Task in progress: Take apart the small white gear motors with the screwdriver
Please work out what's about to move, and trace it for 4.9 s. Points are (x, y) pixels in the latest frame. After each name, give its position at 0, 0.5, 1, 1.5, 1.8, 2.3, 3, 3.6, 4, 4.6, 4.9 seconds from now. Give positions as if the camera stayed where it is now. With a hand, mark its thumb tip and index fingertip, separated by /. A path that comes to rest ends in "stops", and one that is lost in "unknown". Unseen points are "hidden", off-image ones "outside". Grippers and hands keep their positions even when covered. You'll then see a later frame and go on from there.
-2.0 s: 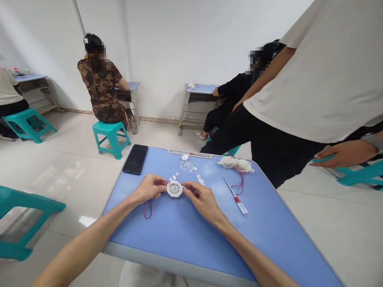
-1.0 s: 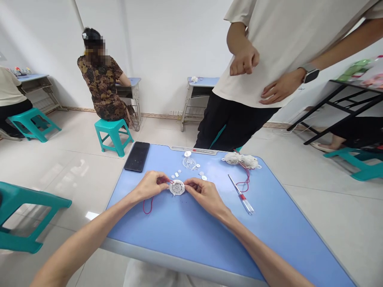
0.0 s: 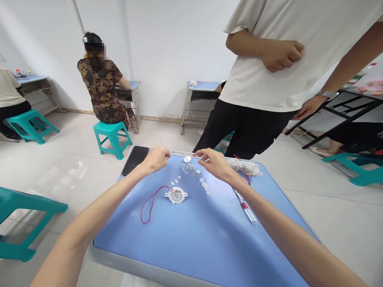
clear plastic motor cover: (189, 168) (189, 168) (188, 167) (188, 167) (187, 167) (181, 165) (168, 163) stops
white plastic knob: (187, 159) (187, 159) (187, 159) (187, 159) (186, 157) (180, 157) (166, 155) stops
left hand: (165, 158)/(171, 159) (162, 165)/(168, 168) (162, 168)/(168, 170) (175, 156)/(181, 155) (182, 158)/(190, 155) (174, 158)/(182, 156) (162, 154)/(168, 154) (160, 154)/(167, 152) (158, 153)/(164, 149) (169, 186)/(170, 186) (173, 186)/(175, 187)
right hand: (201, 161)/(194, 157) (193, 171)/(189, 156) (191, 173)/(186, 158) (191, 173)/(185, 160) (191, 173)/(185, 161) (185, 172)/(179, 161) (171, 168)/(166, 157) (168, 166)/(164, 156) (170, 164)/(165, 153) (180, 181)/(175, 182) (177, 182)/(173, 184)

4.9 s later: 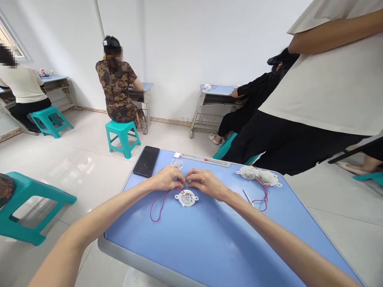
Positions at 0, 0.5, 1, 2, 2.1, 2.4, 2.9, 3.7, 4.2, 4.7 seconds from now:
three small white gears: (186, 184) hidden hidden hidden hidden hidden (166, 167) stops
left hand: (184, 187)/(185, 188) (180, 184)/(182, 188) (159, 175)/(160, 179) (153, 175)/(155, 177) (153, 175)/(156, 177) (154, 176)/(157, 175) (187, 165)/(189, 169) (211, 175)/(215, 181) (208, 174)/(211, 181) (202, 173)/(205, 180)
right hand: (188, 183)/(184, 185) (184, 180)/(179, 186) (166, 175)/(162, 179) (162, 170)/(158, 174) (162, 170)/(158, 174) (163, 170)/(159, 173) (223, 175)/(220, 177) (220, 188)/(212, 184) (220, 189)/(209, 183) (216, 188)/(207, 183)

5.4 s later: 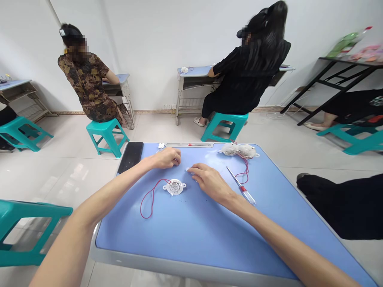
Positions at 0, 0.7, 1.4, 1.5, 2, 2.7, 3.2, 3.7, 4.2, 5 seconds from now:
cluster of white plastic gears: (189, 170) (181, 165) (174, 162) (173, 162) (168, 162) (169, 164) (172, 169) (171, 168) (170, 168) (166, 169)
left hand: (175, 163)/(178, 168) (169, 162)/(173, 167) (164, 162)/(169, 167) (163, 162)/(167, 168) (159, 163)/(165, 168) (160, 160)/(166, 163) (161, 161)/(165, 165) (166, 164)/(170, 167) (165, 162)/(169, 165) (147, 161)/(153, 161)
right hand: (194, 175)/(185, 172) (187, 171)/(179, 167) (179, 169)/(173, 168) (177, 169)/(172, 168) (172, 170)/(168, 168) (171, 170)/(165, 165) (180, 168)/(175, 166) (175, 170)/(170, 169) (174, 170)/(169, 169) (174, 175)/(171, 172)

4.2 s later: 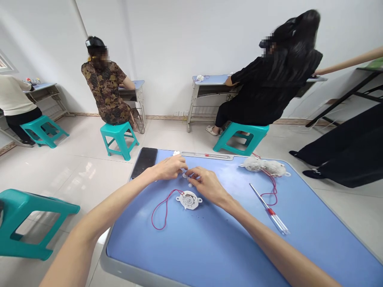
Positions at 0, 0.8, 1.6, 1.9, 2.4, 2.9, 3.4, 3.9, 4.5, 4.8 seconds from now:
open white gear motor with red wire: (189, 200) (189, 200) (189, 200) (189, 200) (181, 196) (171, 184) (170, 183) (170, 185) (169, 186) (167, 185)
left hand: (180, 170)/(185, 174) (163, 167)/(169, 168) (176, 200)/(179, 189) (172, 213)/(178, 202) (165, 207)/(176, 201) (162, 194)/(168, 188) (162, 194)/(163, 194) (155, 211)/(157, 210) (156, 202)/(149, 194) (153, 205)/(150, 204)
right hand: (190, 179)/(184, 177) (190, 185)/(187, 181) (191, 183)/(193, 179) (198, 213)/(197, 195) (189, 202)/(184, 201) (178, 188)/(174, 185) (179, 188)/(176, 185) (178, 191)/(175, 188) (168, 196)/(165, 174) (168, 195)/(163, 182)

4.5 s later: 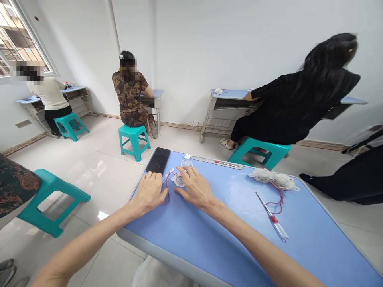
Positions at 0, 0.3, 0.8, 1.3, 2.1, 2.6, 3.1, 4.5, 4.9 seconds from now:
open white gear motor with red wire: (179, 181) (177, 180) (182, 176) (180, 157) (173, 156) (173, 156) (176, 157) (184, 154) (184, 154)
assembled white gear motor with red wire: (262, 175) (262, 175) (262, 175) (262, 175) (262, 175) (262, 175) (262, 175) (264, 173) (279, 172)
left hand: (167, 189)/(162, 182) (164, 192)/(161, 191) (159, 193)/(167, 187) (161, 168)/(167, 164) (161, 160)/(165, 157) (162, 164)/(165, 159) (161, 164)/(164, 161) (237, 185)/(248, 181) (261, 183)/(256, 158)
right hand: (178, 187)/(177, 168) (177, 186)/(174, 175) (180, 181)/(176, 171) (176, 161)/(177, 153) (172, 160)/(176, 155) (173, 161)/(176, 155) (173, 163)/(175, 155) (263, 175)/(260, 168) (280, 174)/(271, 164)

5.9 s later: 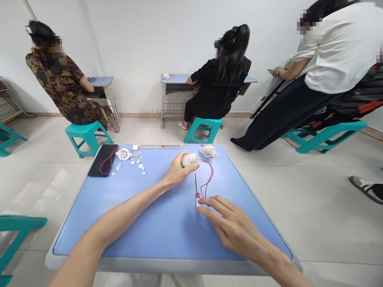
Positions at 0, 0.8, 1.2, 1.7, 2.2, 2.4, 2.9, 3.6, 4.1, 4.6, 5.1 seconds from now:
assembled white gear motor with red wire: (189, 160) (174, 180) (162, 190) (157, 209) (156, 203) (158, 194) (160, 179) (163, 178) stops
screwdriver with clear and red handle: (197, 194) (208, 196) (198, 192) stops
round white plastic knob: hidden (180, 187) (167, 192) (164, 206) (194, 184) (175, 163) (164, 150) stops
left hand: (200, 166)/(193, 157) (178, 184)/(182, 172) (171, 201)/(171, 182) (169, 230)/(165, 212) (165, 216)/(163, 203) (168, 204)/(167, 190) (170, 191)/(164, 174) stops
right hand: (217, 213)/(198, 210) (210, 208)/(204, 206) (168, 192)/(170, 191) (159, 213)/(169, 216) (196, 191)/(197, 192) (174, 167)/(177, 164) (163, 153)/(164, 152) (164, 156)/(164, 150) (168, 156)/(166, 146) (165, 186)/(164, 171) (165, 184)/(167, 173)

